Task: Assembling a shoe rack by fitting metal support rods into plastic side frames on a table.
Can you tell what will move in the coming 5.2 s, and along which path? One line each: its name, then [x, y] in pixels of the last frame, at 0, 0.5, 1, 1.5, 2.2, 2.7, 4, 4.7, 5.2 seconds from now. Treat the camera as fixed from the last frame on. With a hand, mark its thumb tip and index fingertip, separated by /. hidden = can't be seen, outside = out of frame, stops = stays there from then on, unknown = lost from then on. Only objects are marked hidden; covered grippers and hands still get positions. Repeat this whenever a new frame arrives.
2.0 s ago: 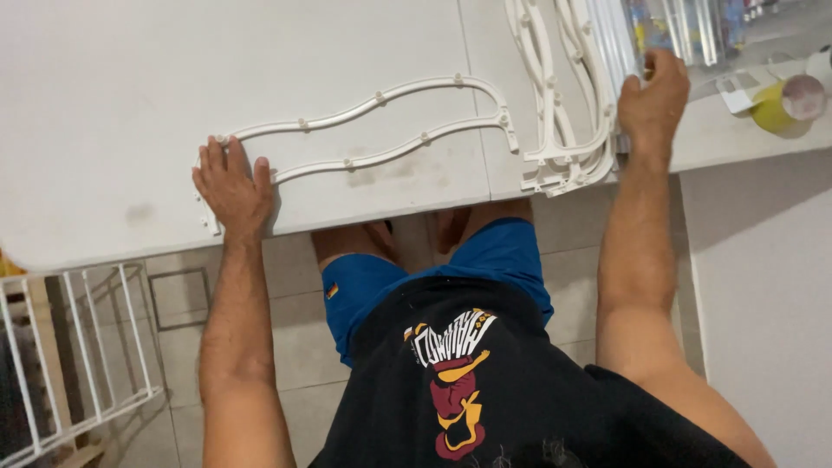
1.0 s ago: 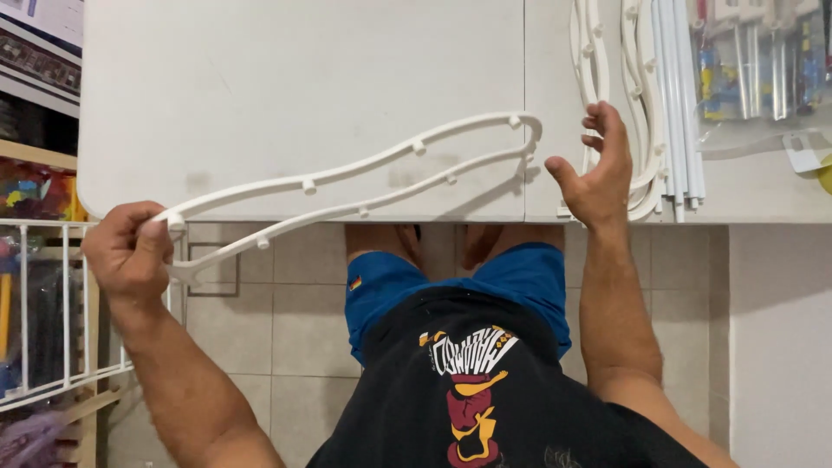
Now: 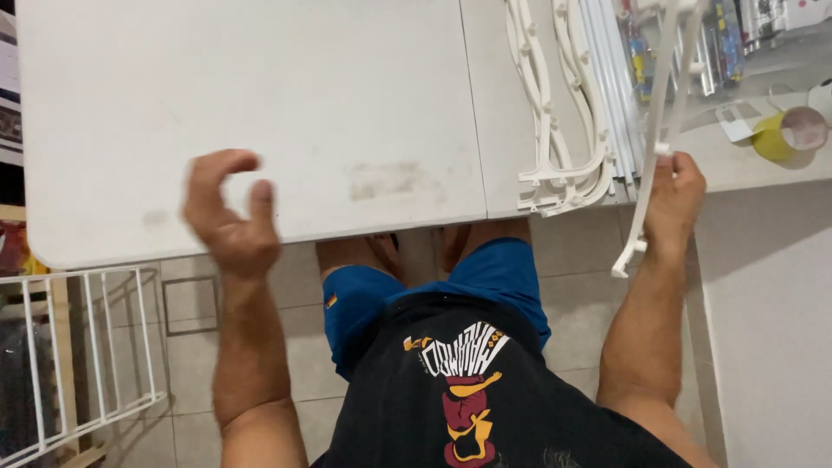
white wavy plastic side frame: [663, 110] [577, 76] [574, 85] [570, 91] [562, 83] [565, 78] [551, 24] stops
left hand: [270, 180]/[260, 164] [545, 187]/[532, 149] [544, 195]/[531, 155] [539, 223]/[543, 173] [530, 198]/[529, 158] [543, 216]/[539, 179] [325, 79]/[304, 62] outside outside
right hand: [666, 153]/[655, 171] [610, 118]/[617, 128] [586, 132]/[613, 124] [597, 139]/[617, 106] [578, 126]/[608, 98] [584, 139]/[614, 110] [479, 83]/[503, 37] outside outside

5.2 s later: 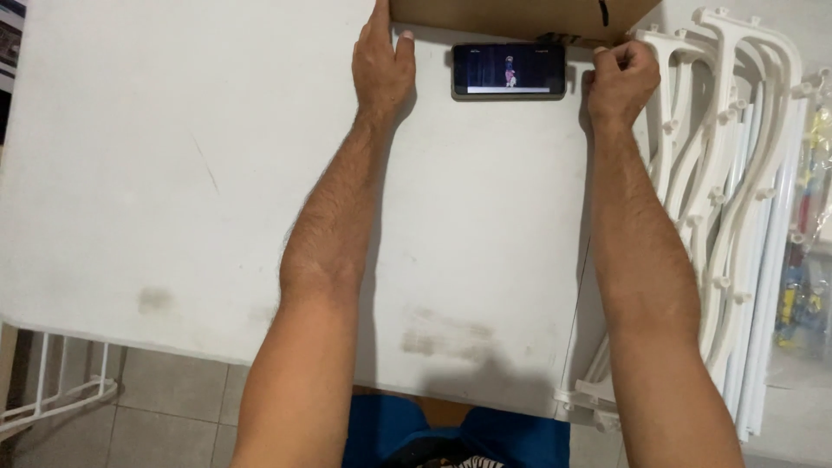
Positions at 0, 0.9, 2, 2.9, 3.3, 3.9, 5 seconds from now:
black smartphone: [508, 70] [508, 72] [475, 60] stops
brown cardboard box: [514, 16] [543, 49] stops
left hand: [401, 35]/outside [467, 92]/[452, 69] [451, 93]/[406, 36] [429, 315]/[430, 281] [396, 452]/[400, 427] outside outside
right hand: [605, 49]/[611, 70] [568, 67]/[561, 74] [548, 71]/[559, 73] [428, 314]/[448, 313] [440, 381]/[458, 372] [424, 381]/[439, 377] [183, 350]/[139, 299]

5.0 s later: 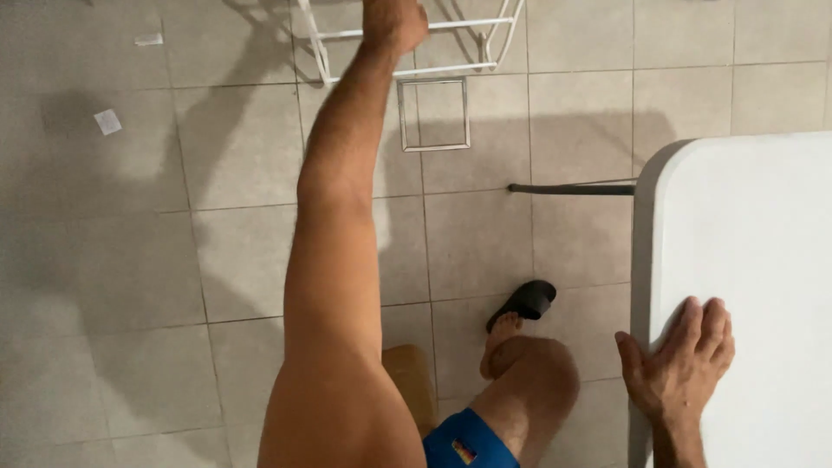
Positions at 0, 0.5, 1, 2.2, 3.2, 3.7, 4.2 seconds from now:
white shoe rack section with rods: [410, 20] hidden hidden outside outside outside outside
right hand: [619, 336]/[696, 302] [617, 320]/[692, 286] [616, 330]/[694, 295] outside outside outside outside

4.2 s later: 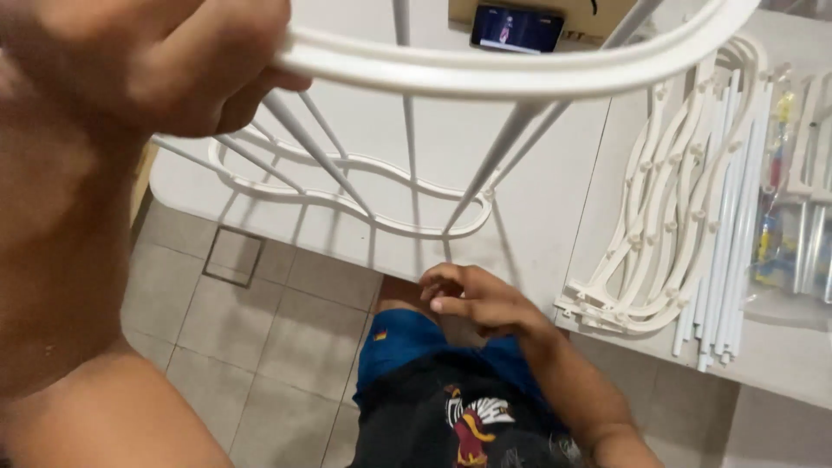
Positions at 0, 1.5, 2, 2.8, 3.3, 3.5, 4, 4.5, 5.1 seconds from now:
white shoe rack section with rods: [390, 130] outside outside outside [147, 13] [207, 29] [237, 10] [267, 8] outside
white metal support rod: [553, 117] [473, 139] [475, 145] [466, 118] [551, 209] [643, 224] [726, 215] [751, 191] outside
left hand: [297, 62]/[225, 30] [555, 118]/[591, 121] [599, 115]/[603, 125] [470, 89]/[511, 118] [496, 127]/[532, 110] [378, 117]/[478, 168] [437, 145]/[487, 160] [462, 121]/[517, 188] [585, 90]/[562, 160]
right hand: [435, 301]/[422, 282] [559, 65]/outside [592, 20]/outside outside [539, 206]/[513, 197] [804, 225]/[640, 231] [702, 305]/[715, 293] [726, 283]/[741, 270] [698, 120]/[552, 115]

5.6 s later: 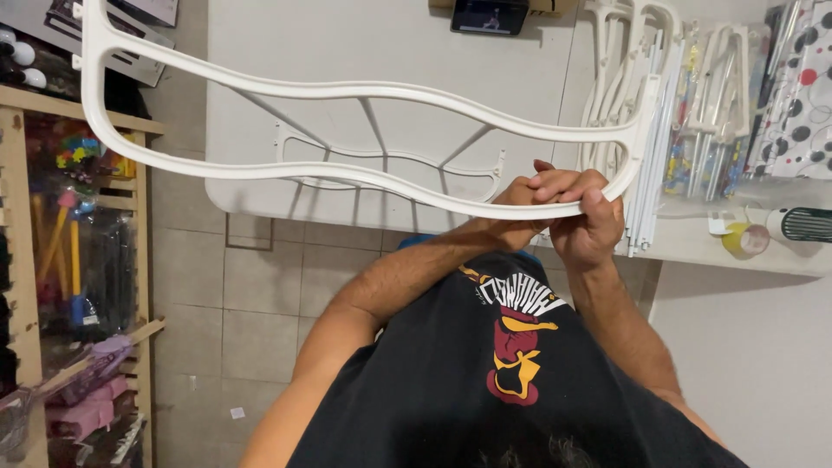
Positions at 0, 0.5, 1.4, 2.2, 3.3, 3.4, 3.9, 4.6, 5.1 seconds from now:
white shoe rack section with rods: [377, 143] [378, 144] [405, 199] [400, 196] [409, 182] [409, 178] [417, 187] [416, 183] [412, 189]
left hand: [575, 217]/[566, 206] [490, 241]/[492, 230] [512, 171]/[546, 172] [522, 162]/[541, 171] [478, 231]/[520, 220] [479, 225]/[521, 217] [501, 223]/[530, 233] [514, 234]/[525, 242] [512, 238]/[502, 252]
right hand: [597, 190]/[567, 206] [606, 187]/[579, 201] [635, 216]/[604, 229] [637, 212]/[608, 228] [661, 177]/[631, 196] [664, 171]/[633, 191] [680, 177]/[651, 197] [494, 239]/[512, 215] [497, 238]/[501, 216]

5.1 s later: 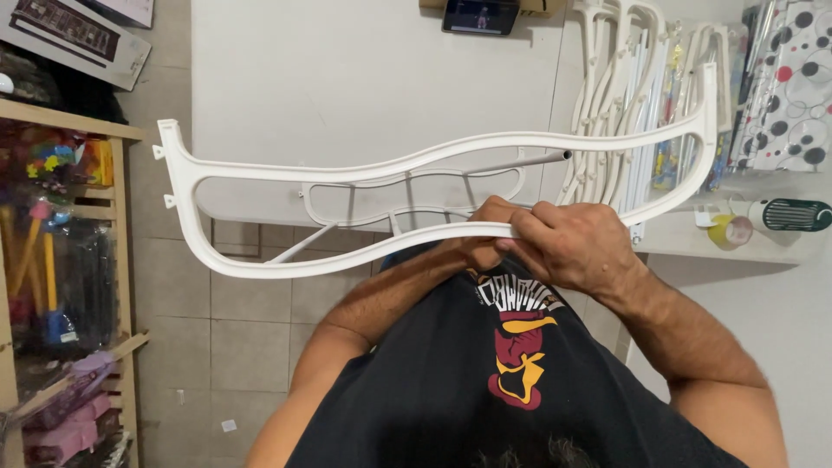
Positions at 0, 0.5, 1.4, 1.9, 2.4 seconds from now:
white shoe rack section with rods: [426, 192] [428, 191] [402, 171] [352, 97] [349, 21]
left hand: [526, 239]/[514, 252] [526, 235]/[513, 248] [486, 218]/[489, 232] [399, 135]/[413, 158] [353, 51]/[376, 53]
right hand: [509, 239]/[512, 217] [512, 239]/[514, 215] [602, 232]/[616, 199] [623, 168]/[624, 171] [554, 155]/[554, 161]

